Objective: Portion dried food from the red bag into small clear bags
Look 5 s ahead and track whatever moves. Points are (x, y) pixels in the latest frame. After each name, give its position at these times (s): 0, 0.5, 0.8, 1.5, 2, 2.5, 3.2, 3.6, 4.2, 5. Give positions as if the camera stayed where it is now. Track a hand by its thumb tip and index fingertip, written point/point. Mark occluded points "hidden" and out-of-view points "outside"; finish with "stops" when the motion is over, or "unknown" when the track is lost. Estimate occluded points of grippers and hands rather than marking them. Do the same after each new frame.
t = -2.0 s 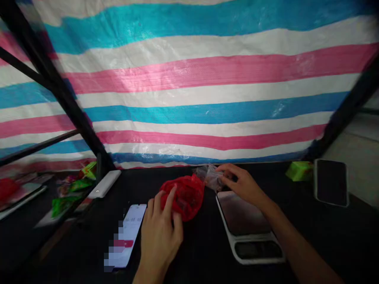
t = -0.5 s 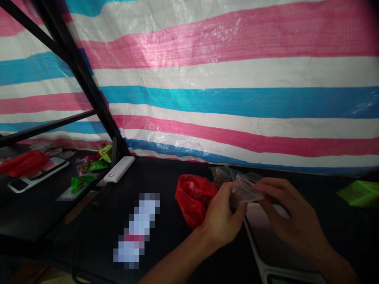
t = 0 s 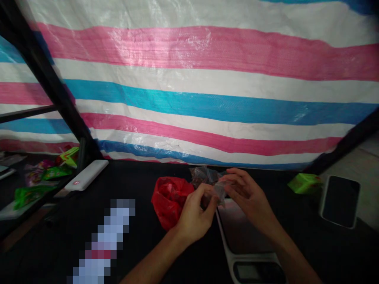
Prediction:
red plastic bag: (170, 200) (192, 207) (175, 208) (170, 205) (175, 192) (176, 191) (181, 192) (183, 194) (178, 195) (176, 197)
small clear zip bag: (215, 193) (235, 179) (224, 189) (161, 230) (160, 202) (153, 208) (160, 212) (156, 209) (152, 207) (151, 207)
left hand: (216, 195)/(218, 197) (183, 189)/(189, 184) (175, 233)/(178, 229) (170, 225)/(163, 225) (166, 208)/(162, 202) (159, 210)/(157, 205) (169, 214)/(165, 207) (170, 206)/(160, 200) (161, 204)/(156, 198) (166, 208)/(157, 197)
right hand: (226, 186)/(228, 172) (249, 170)/(252, 164) (238, 182)/(238, 174) (179, 205)/(175, 200) (179, 208)/(177, 203) (177, 209)/(173, 201) (177, 209)/(171, 191) (178, 207)/(172, 189) (188, 204)/(177, 190) (181, 214)/(170, 197)

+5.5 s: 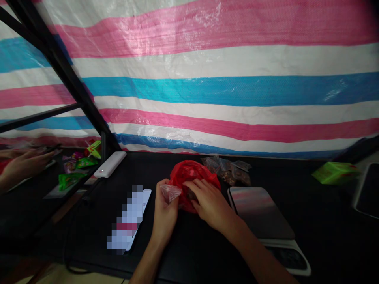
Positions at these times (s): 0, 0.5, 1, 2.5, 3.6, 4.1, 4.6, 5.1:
red plastic bag: (191, 181) (189, 180) (187, 184) (187, 184) (200, 175) (201, 176) (199, 176) (193, 174)
small clear zip bag: (171, 193) (169, 193) (176, 196) (170, 191) (182, 173) (182, 173) (180, 172) (181, 167)
small clear scoop cup: hidden (194, 185) (188, 184) (198, 174) (200, 182) (203, 179) (202, 178) (204, 167)
left hand: (180, 192)/(172, 182) (181, 191)/(171, 181) (181, 195)/(177, 187) (177, 185)/(173, 183) (195, 177)/(185, 171) (190, 176)/(188, 170) (190, 176)/(187, 169) (188, 167)/(184, 161)
right hand: (196, 199)/(183, 184) (197, 192)/(188, 175) (192, 192)/(186, 171) (202, 178)/(192, 169) (205, 185)/(193, 179) (208, 184)/(197, 175) (207, 183)/(197, 174) (210, 173)/(203, 161)

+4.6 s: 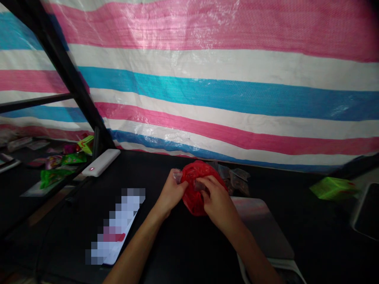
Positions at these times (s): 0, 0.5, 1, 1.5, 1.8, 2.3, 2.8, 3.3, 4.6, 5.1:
red plastic bag: (199, 185) (194, 184) (201, 192) (201, 192) (201, 192) (200, 181) (197, 179) (192, 178) (196, 171) (196, 171)
small clear zip bag: (177, 177) (179, 172) (192, 183) (183, 178) (189, 182) (209, 203) (205, 200) (197, 189) (193, 185) (197, 188)
small clear scoop cup: (200, 185) (203, 175) (197, 178) (207, 183) (218, 183) (220, 185) (216, 188) (211, 188) (210, 185) (205, 186)
left hand: (188, 183)/(185, 175) (186, 172)/(182, 166) (193, 183)/(197, 175) (188, 176)/(187, 176) (193, 183)/(192, 183) (208, 208)/(214, 203) (203, 203)/(209, 203) (204, 191)/(200, 190) (195, 189)/(198, 185) (207, 192)/(207, 187)
right hand: (205, 192)/(195, 181) (209, 181)/(203, 167) (206, 184)/(193, 178) (213, 184)/(207, 176) (225, 187)/(214, 180) (229, 189)/(217, 182) (225, 191)/(213, 185) (220, 193)/(209, 186) (216, 189)/(210, 181) (212, 189)/(200, 185)

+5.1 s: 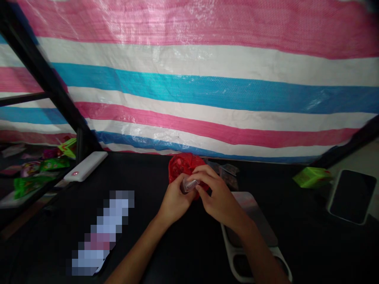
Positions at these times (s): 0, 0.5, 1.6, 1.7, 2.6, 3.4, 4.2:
red plastic bag: (184, 168) (184, 168) (188, 181) (189, 181) (187, 178) stops
small clear zip bag: (187, 186) (166, 175) (170, 181) (170, 179) (192, 196) (243, 209) (243, 209)
small clear scoop cup: (192, 183) (197, 175) (194, 184) (197, 186) hidden (192, 187) (192, 187)
left hand: (195, 189)/(195, 184) (174, 172)/(172, 172) (174, 184)/(173, 178) (173, 185)/(173, 178) (191, 177)/(197, 171) (178, 178)/(183, 174) (199, 195)/(205, 201)
right hand: (199, 185)/(187, 183) (201, 179)/(194, 171) (199, 189)/(190, 182) (203, 190)/(192, 183) (190, 181)/(186, 177) (246, 185)/(239, 175) (244, 184)/(239, 183)

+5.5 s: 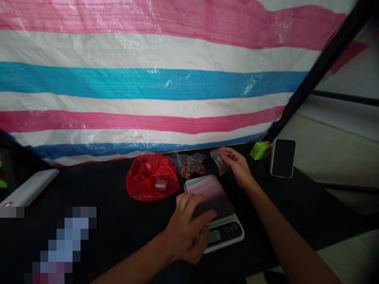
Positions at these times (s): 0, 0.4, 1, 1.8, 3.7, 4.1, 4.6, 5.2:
small clear zip bag: (220, 161) (218, 162) (217, 161) (215, 163) (211, 165) stops
left hand: (205, 231)/(220, 217) (200, 216)/(210, 206) (193, 208)/(204, 204) (198, 214)/(208, 213) outside (235, 273)/(237, 225) (234, 253)/(237, 231) (188, 187)/(194, 171)
right hand: (220, 152)/(219, 150) (218, 153)/(216, 151) (218, 152)/(215, 152) (217, 153)/(211, 155) (212, 157)/(206, 158) stops

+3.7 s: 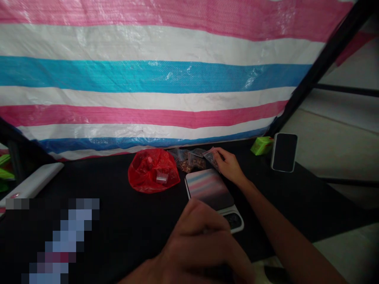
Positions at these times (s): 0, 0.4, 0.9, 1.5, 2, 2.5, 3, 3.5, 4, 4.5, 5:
small clear zip bag: (212, 159) (211, 157) (212, 157) (213, 158) (206, 185) (205, 185) (205, 185) (201, 180) (188, 176) stops
left hand: outside/(243, 274) (234, 260)/(237, 215) (234, 242)/(237, 221) (189, 179)/(195, 164) (185, 173)/(189, 163) (182, 173)/(189, 170) (183, 173)/(190, 172) (190, 177)/(190, 171) (182, 169)/(178, 162) (185, 170)/(184, 165) (187, 172)/(188, 170)
right hand: (213, 151)/(207, 152) (214, 150)/(208, 151) (214, 150)/(208, 151) (215, 149)/(210, 150) (203, 176)/(196, 166) (205, 161)/(200, 162) (200, 173)/(194, 167) (199, 171)/(200, 165) (196, 166)/(197, 169) (195, 165)/(193, 167) (193, 169)/(192, 170)

